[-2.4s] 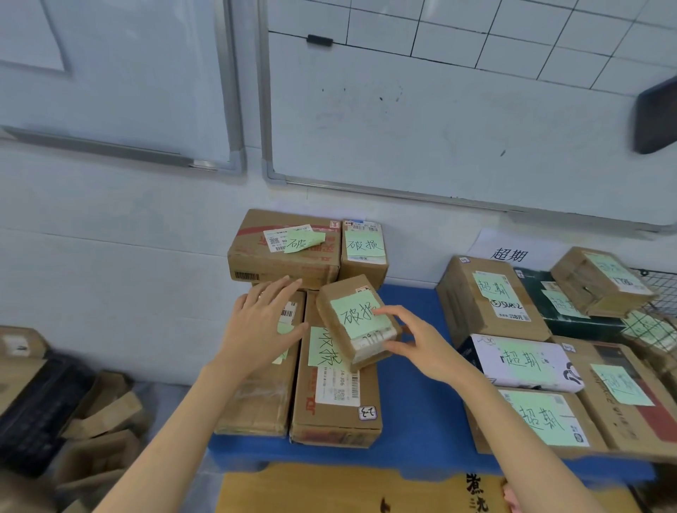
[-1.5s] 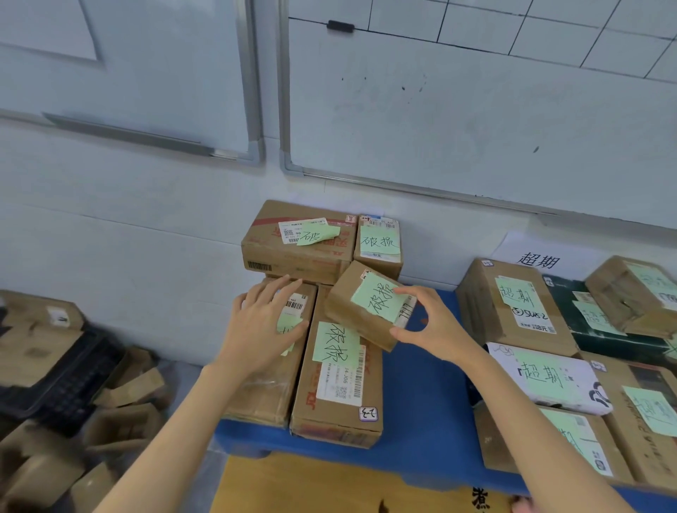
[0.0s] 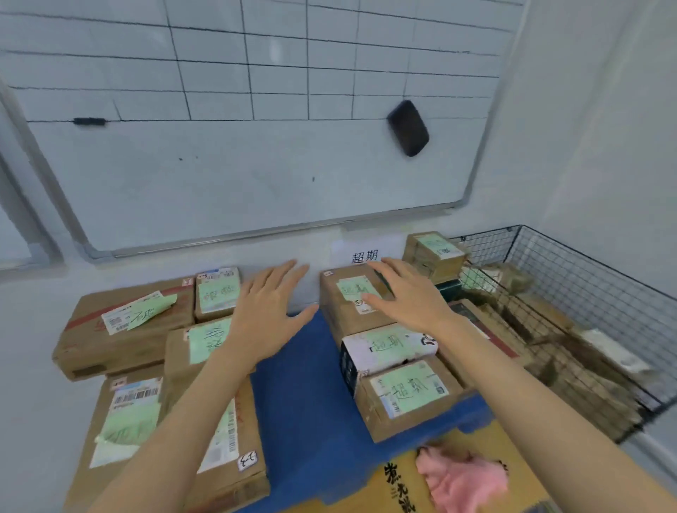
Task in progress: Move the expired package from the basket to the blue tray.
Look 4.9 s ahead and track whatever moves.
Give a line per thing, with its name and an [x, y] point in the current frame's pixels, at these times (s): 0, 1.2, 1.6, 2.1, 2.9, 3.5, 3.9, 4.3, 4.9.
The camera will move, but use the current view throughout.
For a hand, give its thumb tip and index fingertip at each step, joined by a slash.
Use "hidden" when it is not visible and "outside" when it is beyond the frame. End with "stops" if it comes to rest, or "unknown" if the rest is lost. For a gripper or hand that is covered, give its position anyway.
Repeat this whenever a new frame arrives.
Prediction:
cardboard box with green note and red 1-4 sticker: hidden [588, 394] [588, 394] [588, 394] [593, 393] [617, 342] [609, 252] [615, 195] [627, 154]
left hand: [314, 303]/[305, 267] outside/[634, 259] [630, 313]/[614, 281] [595, 358]/[575, 334] [571, 392]/[560, 364] [600, 345]/[580, 321] [593, 270]/[583, 233] [602, 234]/[593, 200] [606, 181]/[581, 146]
right hand: [363, 290]/[369, 257] outside [665, 324]/[635, 295] [613, 362]/[577, 339] [607, 390]/[580, 382] [626, 331]/[597, 325] [612, 247]/[593, 238] [616, 195]/[606, 191] [618, 181]/[628, 150]

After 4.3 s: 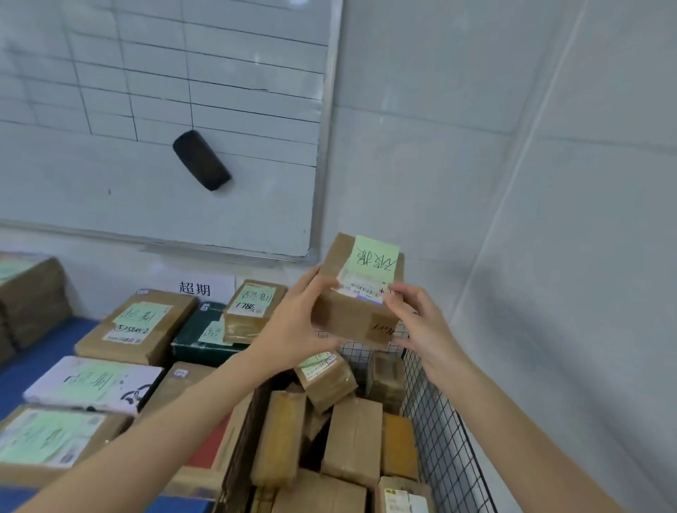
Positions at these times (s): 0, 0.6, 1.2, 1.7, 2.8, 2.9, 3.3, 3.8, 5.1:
cardboard box with green note and red 1-4 sticker: [360, 289] [366, 232] [356, 226] [347, 209] [356, 207] [353, 209] [352, 213] [352, 214] [335, 214]
left hand: [345, 341]/[342, 288] [346, 264]/[315, 209] [331, 252]/[303, 198] [316, 212]/[288, 163] [323, 251]/[301, 209] [320, 253]/[299, 212] [321, 263]/[287, 210] [339, 270]/[279, 207] [305, 260]/[270, 232]
right hand: [384, 292]/[387, 283] [386, 273]/[412, 233] [384, 251]/[405, 215] [384, 229]/[393, 205] [389, 212]/[415, 181] [388, 216]/[411, 183] [382, 227]/[410, 182] [390, 225]/[427, 178] [369, 229]/[410, 190]

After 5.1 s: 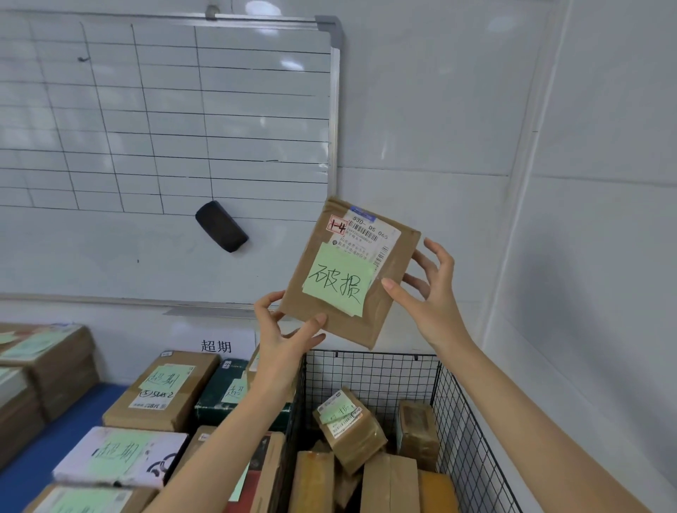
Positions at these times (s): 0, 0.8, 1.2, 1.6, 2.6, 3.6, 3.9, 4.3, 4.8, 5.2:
cardboard box with green note and red 1-4 sticker: [350, 272] [181, 327] outside outside outside outside outside outside outside outside
left hand: [325, 316]/[290, 293] [142, 392]/[121, 373] outside outside outside outside outside outside outside outside
right hand: [383, 282]/[419, 242] [216, 338]/[237, 285] outside/[31, 307] outside outside outside outside outside outside outside

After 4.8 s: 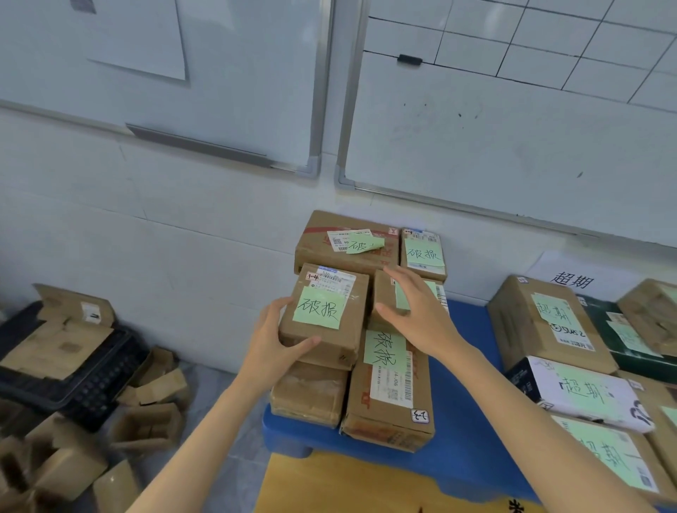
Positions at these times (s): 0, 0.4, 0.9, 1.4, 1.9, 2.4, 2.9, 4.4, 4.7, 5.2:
left hand: [318, 338]/[295, 297] [369, 292]/[358, 254] [661, 360]/[630, 292] outside outside outside outside outside outside outside
right hand: [377, 300]/[384, 263] [431, 306]/[440, 267] outside outside outside outside outside outside outside outside

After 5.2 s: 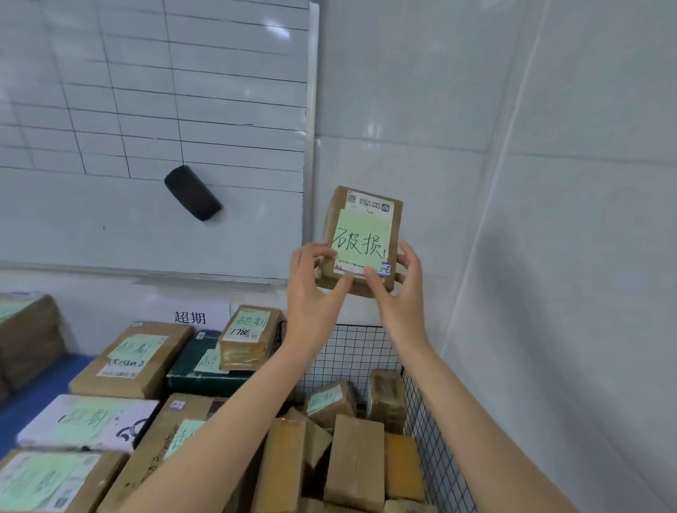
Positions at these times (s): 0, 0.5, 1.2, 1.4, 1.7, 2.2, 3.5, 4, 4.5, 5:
taped cardboard box with green note and QR label: [361, 240] [362, 229] [357, 230] [358, 232] [346, 238] [265, 256] outside outside outside outside
left hand: [351, 273]/[335, 253] [349, 251]/[320, 228] [327, 253]/[316, 231] [341, 261]/[315, 232] [315, 254]/[303, 236] [252, 285]/[212, 245] unknown
right hand: [366, 270]/[396, 241] [357, 253]/[397, 224] [368, 250]/[391, 225] [352, 258]/[391, 229] [367, 254]/[382, 233] [265, 276]/[303, 231] outside outside outside outside

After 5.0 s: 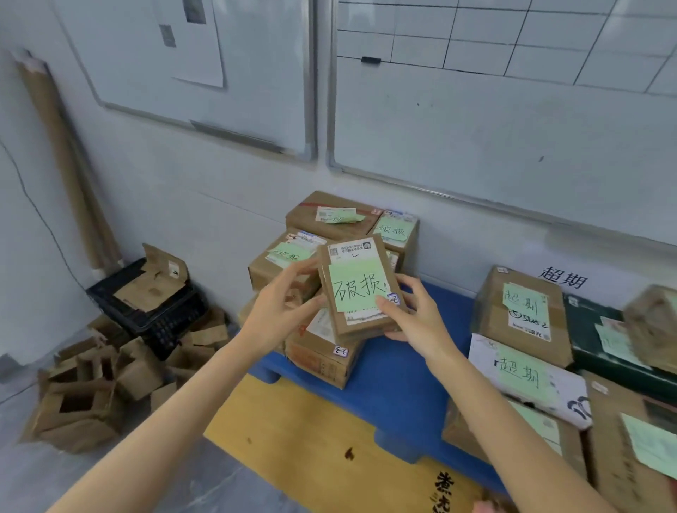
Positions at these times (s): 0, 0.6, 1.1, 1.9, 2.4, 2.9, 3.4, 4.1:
taped cardboard box with green note and QR label: [361, 287] [341, 314] [325, 313] [317, 305] [323, 309] hidden hidden hidden
left hand: [330, 294]/[320, 258] [305, 294]/[302, 260] [292, 294]/[292, 263] [285, 287]/[292, 254] [389, 301]/[395, 262] outside outside outside
right hand: [376, 297]/[391, 275] [352, 320]/[372, 308] [327, 348]/[353, 304] [321, 333]/[349, 294] [434, 322]/[466, 288] outside unknown

